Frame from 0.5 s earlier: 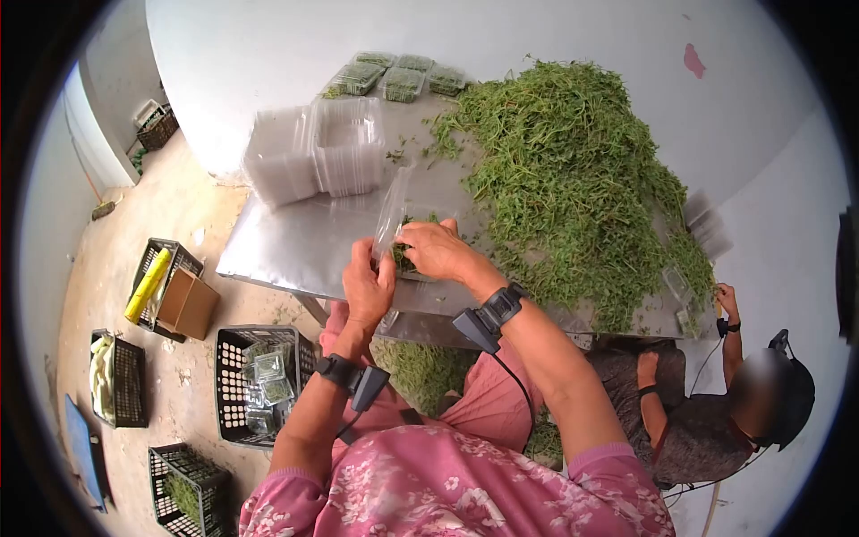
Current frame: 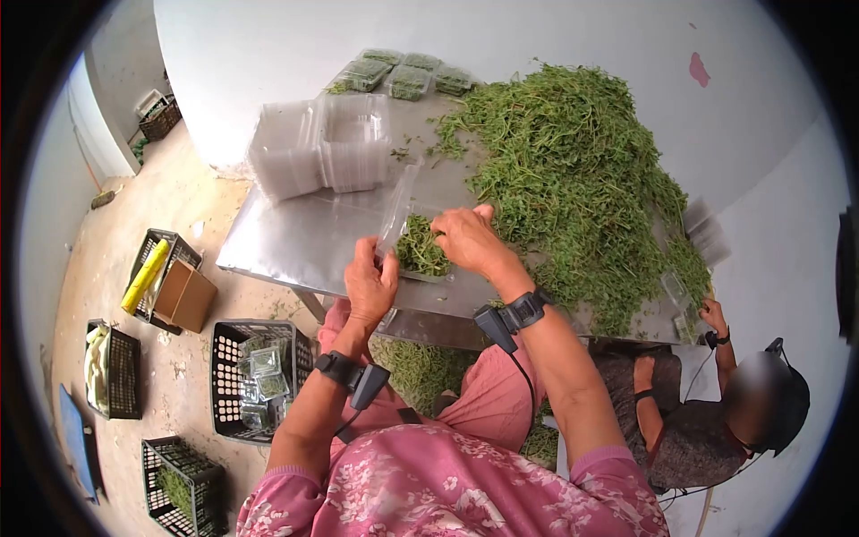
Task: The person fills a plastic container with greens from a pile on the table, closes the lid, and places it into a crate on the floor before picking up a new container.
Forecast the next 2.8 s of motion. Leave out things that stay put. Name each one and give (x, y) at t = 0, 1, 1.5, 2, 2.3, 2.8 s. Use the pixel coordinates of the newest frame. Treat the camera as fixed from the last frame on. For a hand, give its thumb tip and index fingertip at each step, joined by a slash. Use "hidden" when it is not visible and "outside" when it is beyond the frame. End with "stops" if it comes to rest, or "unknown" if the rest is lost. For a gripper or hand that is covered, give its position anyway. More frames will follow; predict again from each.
right hand: (446, 236)/(443, 239) (415, 257)/(411, 258) (423, 255)/(420, 258) (516, 221)/(527, 206) (529, 223)/(534, 208) (530, 227)/(532, 215)

